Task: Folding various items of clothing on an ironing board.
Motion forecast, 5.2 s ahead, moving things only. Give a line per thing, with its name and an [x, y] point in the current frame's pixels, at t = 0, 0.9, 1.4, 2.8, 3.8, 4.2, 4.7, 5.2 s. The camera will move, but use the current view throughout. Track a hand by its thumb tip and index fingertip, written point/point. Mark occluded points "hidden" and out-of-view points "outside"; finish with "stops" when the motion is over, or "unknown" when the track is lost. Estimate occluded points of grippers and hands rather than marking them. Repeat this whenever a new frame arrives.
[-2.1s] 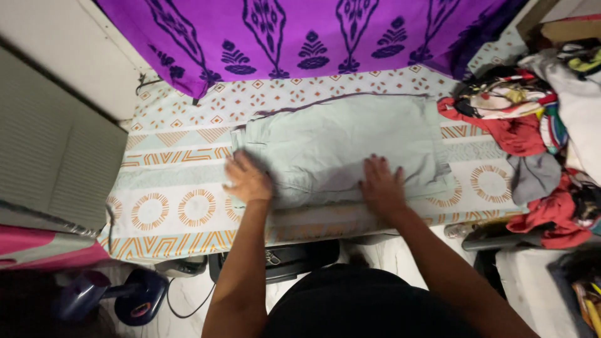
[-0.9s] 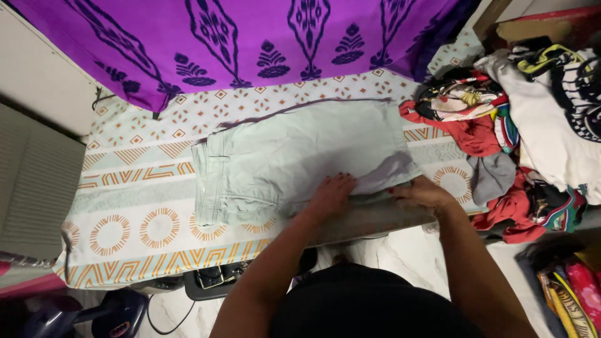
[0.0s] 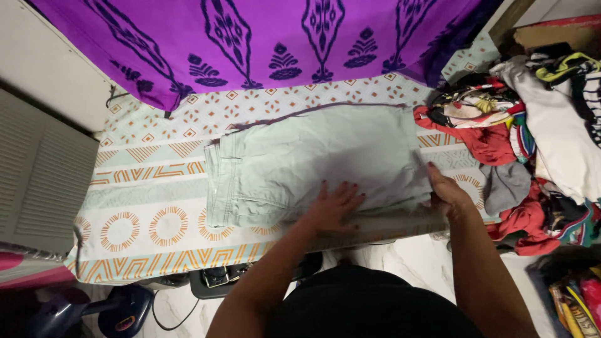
pale mint green shorts: [317, 164] [283, 165] [275, 174] [280, 177] [285, 174] [290, 168] stops
left hand: [355, 227]/[361, 195] [299, 162]/[285, 141] [352, 227]/[349, 186] [329, 187]/[299, 160] [257, 155]/[254, 156] [279, 135]/[256, 114] [303, 112]/[292, 100] [301, 145]/[286, 120]
right hand: [428, 167]/[420, 179] [336, 166]/[328, 160] [346, 132]/[338, 121] [330, 177]/[333, 153] [263, 212]/[256, 182] [310, 189]/[304, 180] [317, 230]/[307, 192] [310, 182]/[301, 159]

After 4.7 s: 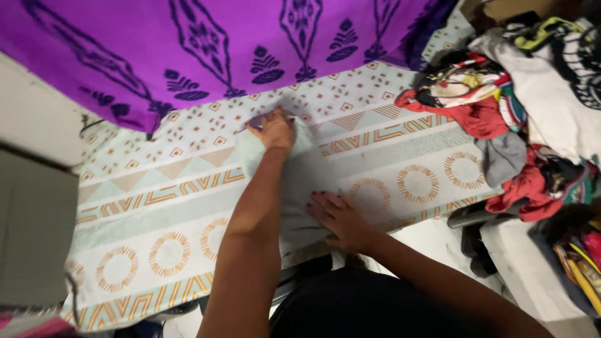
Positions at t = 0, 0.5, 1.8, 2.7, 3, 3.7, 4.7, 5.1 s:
pale mint green shorts: [289, 180] [289, 180] [291, 175] [515, 237] outside outside outside outside
left hand: [291, 121]/[279, 110] [296, 158]/[278, 135] [303, 210]/[253, 194] [489, 250]/[475, 212] outside outside outside outside
right hand: [326, 243]/[310, 206] [312, 196]/[299, 174] [320, 205]/[334, 171] [564, 286]/[534, 248] outside outside outside outside

